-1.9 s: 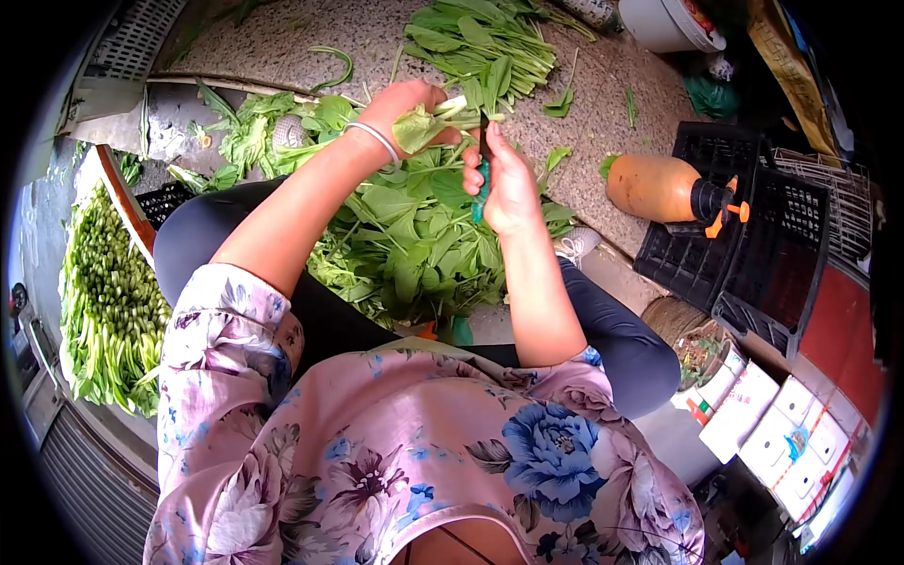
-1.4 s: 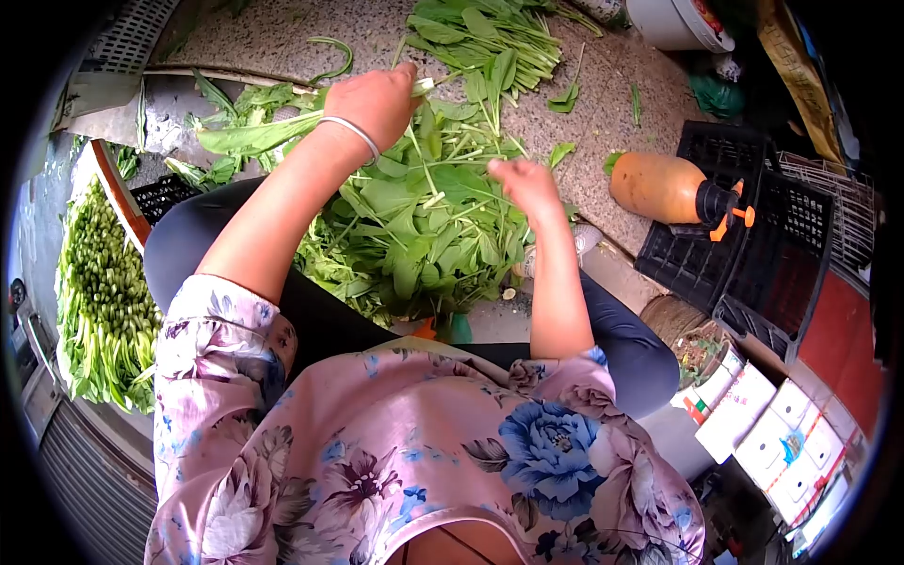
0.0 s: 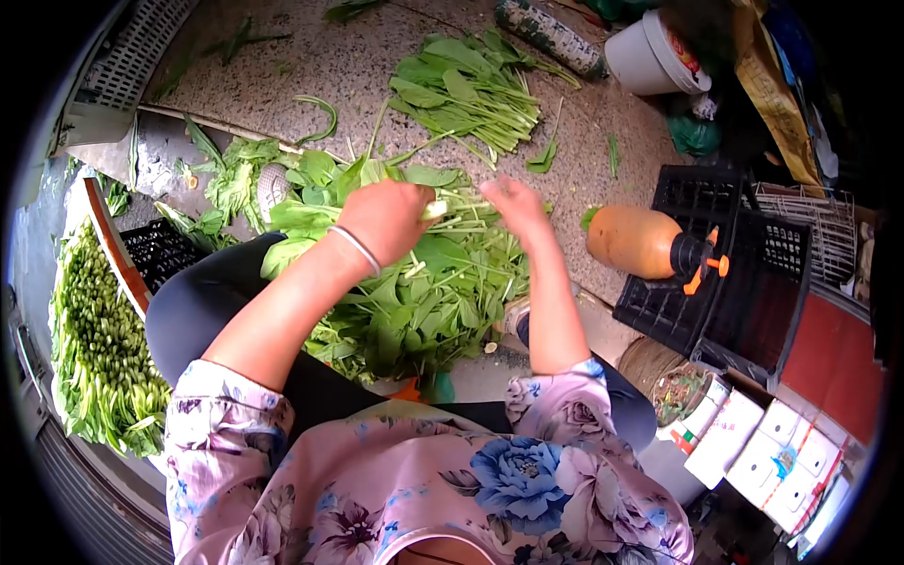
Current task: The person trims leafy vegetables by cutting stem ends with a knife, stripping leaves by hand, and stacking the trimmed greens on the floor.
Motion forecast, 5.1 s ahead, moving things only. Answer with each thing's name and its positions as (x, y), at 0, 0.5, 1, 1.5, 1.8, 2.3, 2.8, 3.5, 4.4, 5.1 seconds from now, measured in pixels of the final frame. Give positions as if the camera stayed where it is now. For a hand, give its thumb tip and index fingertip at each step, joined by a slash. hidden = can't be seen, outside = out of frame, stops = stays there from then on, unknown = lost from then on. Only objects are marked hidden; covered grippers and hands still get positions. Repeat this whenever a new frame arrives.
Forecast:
small knife with teal handle: (515, 164) (532, 115) (506, 229) (492, 242) (480, 244) (462, 247) (520, 186) (518, 156) (559, 195) (533, 254)
bunch of leafy greens with pale stems: (360, 219) (355, 201) (406, 208) (400, 216) (398, 214) (392, 220) (376, 226) (361, 220) (401, 213) (404, 263)
left hand: (427, 220)/(418, 210) (436, 193)/(430, 173) (472, 210)/(449, 207) (475, 210)/(459, 215) (460, 224)/(445, 205) (446, 223)/(424, 190) (453, 209)/(437, 205) (440, 212)/(427, 196) (473, 188)/(463, 170) (492, 215)/(493, 205)
right hand: (489, 182)/(497, 173) (515, 113)/(524, 108) (521, 198)/(484, 183) (500, 207)/(476, 188) (472, 209)/(459, 217) (470, 209)/(458, 225) (527, 138)/(522, 149) (518, 117)/(519, 131) (534, 175)/(537, 170) (544, 213)/(510, 197)

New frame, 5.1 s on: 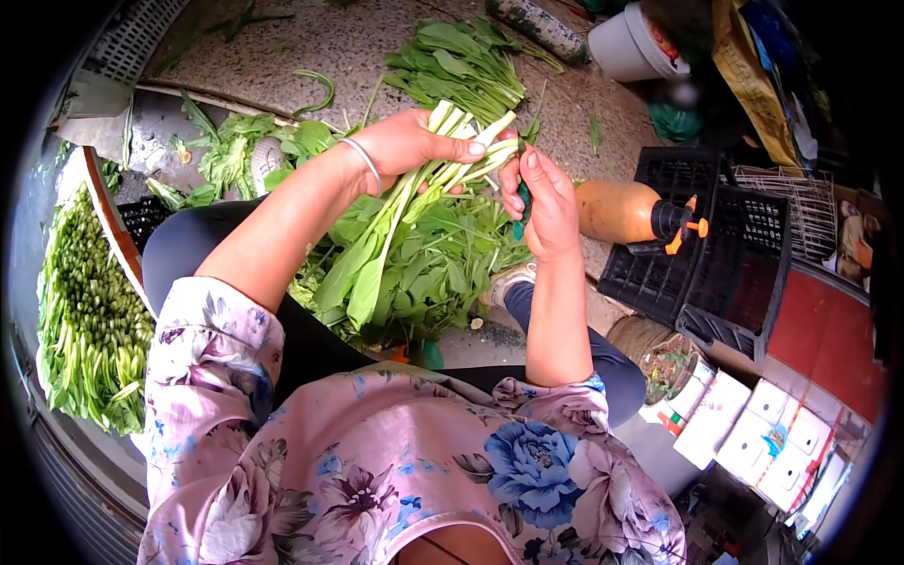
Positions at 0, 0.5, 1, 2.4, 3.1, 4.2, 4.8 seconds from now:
small knife with teal handle: (523, 191) (515, 203) hidden hidden (495, 194) (503, 183) (488, 135)
bunch of leafy greens with pale stems: (403, 198) (397, 202) (399, 194) (396, 203) (392, 202) (397, 193) (384, 194)
left hand: (486, 150)/(486, 149) (480, 172)/(465, 160) (478, 149)/(464, 137) (486, 156)/(477, 158) (473, 158)/(461, 158) (467, 173)/(452, 166) (446, 186)/(431, 162)
right hand: (532, 152)/(501, 142) (512, 161)/(502, 139) (478, 167)/(485, 156) (510, 164)/(493, 148) (486, 165)/(479, 158) (479, 172)/(481, 164) (477, 136)/(486, 136)

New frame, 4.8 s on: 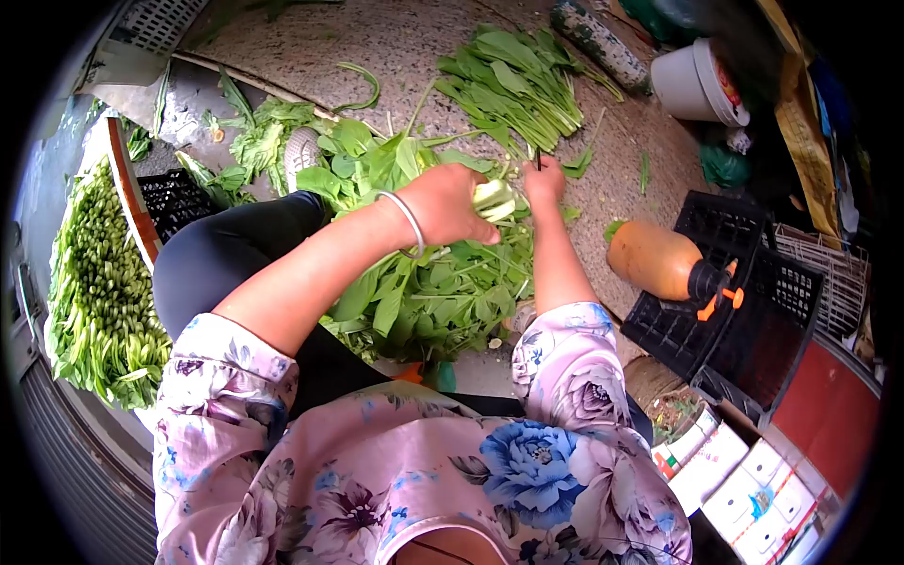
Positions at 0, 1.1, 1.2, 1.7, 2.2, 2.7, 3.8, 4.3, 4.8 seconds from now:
small knife with teal handle: (538, 160) (544, 250) (542, 254) (554, 236) (544, 241) (555, 148) (568, 155) (599, 220) (679, 261)
bunch of leafy greens with pale stems: (424, 226) (447, 233) (444, 235) (435, 231) (441, 241) (434, 210) (434, 205) (454, 213) (514, 249)
handful of leafy green stalks: hidden hidden hidden hidden hidden (520, 96) (518, 101) (513, 153) hidden
left hand: (491, 229)/(479, 196) (524, 221)/(507, 206) (534, 221)/(512, 204) (523, 212)/(503, 194) (519, 240)/(504, 221) (487, 218)/(479, 195) (493, 219)/(483, 197) (518, 193)/(523, 171) (570, 245)/(578, 210)
right hand: (527, 159)/(536, 160) (558, 218)/(539, 188) (551, 219)/(536, 190) (561, 203)/(545, 207) (548, 207)/(534, 217) (540, 152)/(561, 135) (559, 123)/(560, 124) (577, 187)/(582, 180) (708, 225)/(648, 196)

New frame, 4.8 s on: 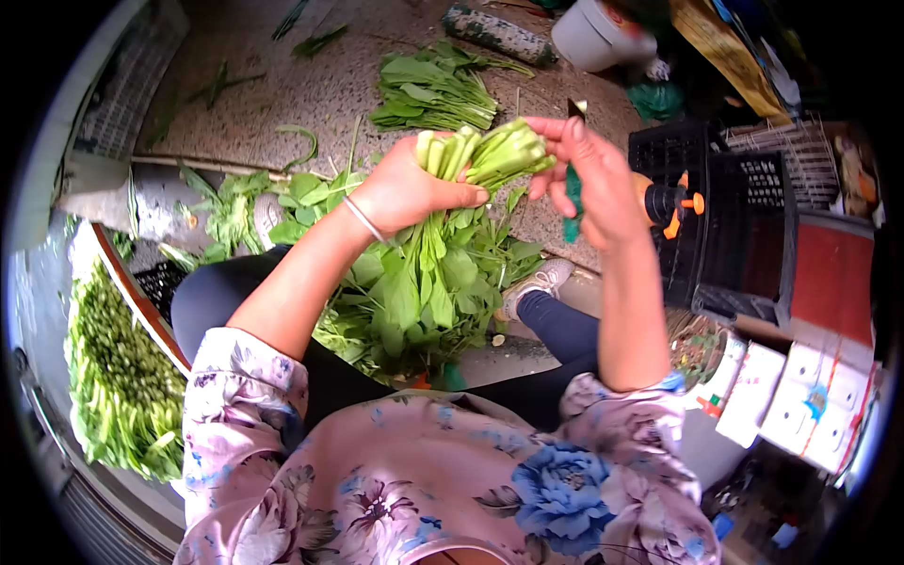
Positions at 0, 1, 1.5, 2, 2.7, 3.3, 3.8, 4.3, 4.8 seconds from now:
small knife with teal handle: (573, 167) (618, 164) (581, 199) (575, 188) (575, 184) (577, 182) (558, 191) (542, 192) hidden
bunch of leafy greens with pale stems: (435, 219) (469, 206) (473, 200) (465, 201) (464, 215) (458, 218) (454, 214) stops
left hand: (480, 198)/(479, 168) (512, 191)/(505, 162) (508, 194)/(505, 163) (501, 193)/(499, 159) (505, 206)/(509, 172) (501, 212)/(504, 173) (488, 215)/(486, 188) (479, 222)/(477, 197) (474, 217)/(470, 197)
right hand: (574, 121)/(527, 129) (603, 172)/(610, 127) (572, 213)/(571, 148) (575, 203)/(563, 143) (562, 191)/(571, 149) (574, 195)/(569, 146) (558, 204)/(546, 155) (547, 205)/(530, 170) (551, 178)/(530, 153)

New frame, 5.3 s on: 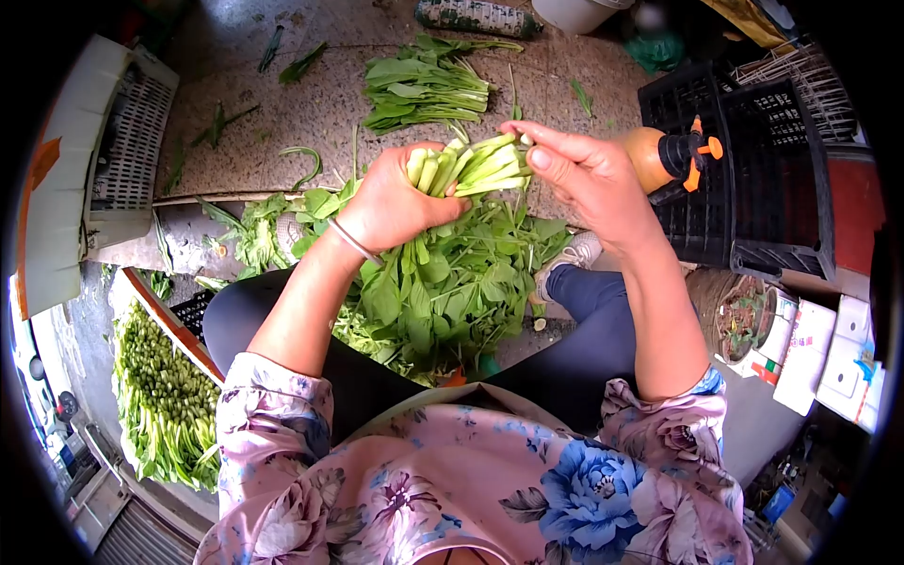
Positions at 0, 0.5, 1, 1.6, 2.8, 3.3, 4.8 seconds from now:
small knife with teal handle: hidden hidden hidden (580, 152) (563, 172) (566, 163) (587, 123)
bunch of leafy greens with pale stems: (424, 215) (439, 226) (442, 191) (448, 232) (453, 239) (449, 235) (456, 232)
handful of leafy green stalks: hidden hidden hidden hidden hidden (512, 175) (551, 219)
left hand: (465, 209)/(459, 182) (465, 165)/(469, 145) (473, 167)/(458, 150) (483, 176)/(483, 151) (495, 190)/(498, 157) (477, 168)/(481, 145) (485, 174)/(491, 146)
right hand: (530, 156)/(509, 131) (542, 136)/(538, 92) (512, 151)/(502, 120) (533, 136)/(549, 121) (528, 141)/(524, 129) (528, 136)/(532, 125) (530, 135)/(531, 148)

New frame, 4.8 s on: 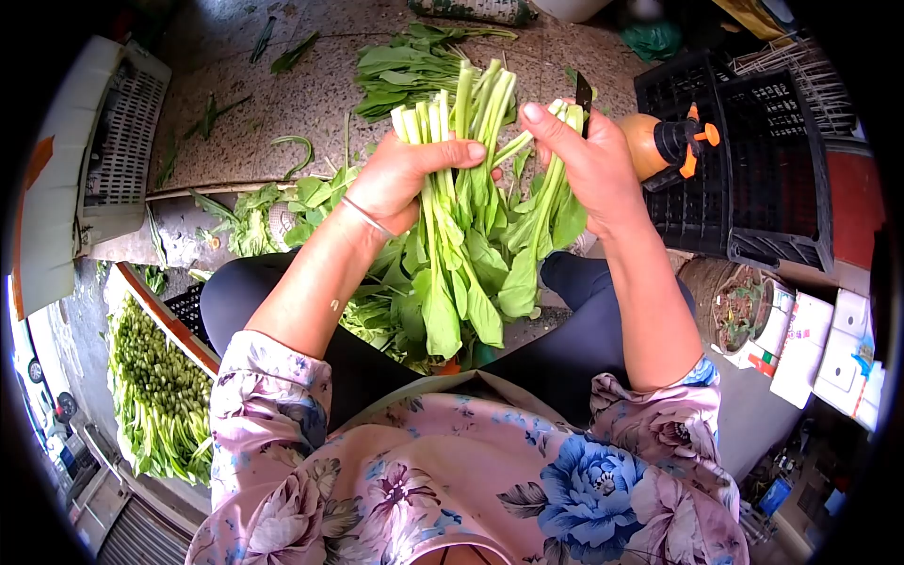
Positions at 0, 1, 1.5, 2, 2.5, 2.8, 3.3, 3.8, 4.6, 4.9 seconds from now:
small knife with teal handle: (583, 102) (575, 97) (571, 94) (583, 89) (595, 84) (593, 88) (590, 94) (586, 101) (539, 119) (531, 129)
bunch of leafy greens with pale stems: (452, 212) (443, 207) (459, 224) (430, 216) (439, 217) (423, 211) (423, 242) (435, 219) (470, 226) (470, 240)
handful of leafy green stalks: (548, 198) (586, 150) (551, 174) (610, 135) (536, 167) (611, 142) (600, 151) (535, 182) hidden hidden
left hand: (481, 152)/(486, 126) (453, 128)/(459, 121) (493, 174)/(501, 147) (463, 145)/(466, 133) (472, 141)/(455, 134) (431, 115)/(423, 118) (471, 182)/(475, 172) (495, 177)/(489, 150) (516, 204)/(501, 143) (517, 222)/(522, 186)
right hand: (527, 113)/(527, 127) (654, 79)/(647, 88) (526, 116)/(511, 116) (640, 65)/(636, 86) (534, 97)/(539, 112) (662, 73)/(659, 81) (642, 80)/(637, 89) (533, 118)/(534, 123) (493, 141)/(501, 137) (484, 154)/(497, 147)

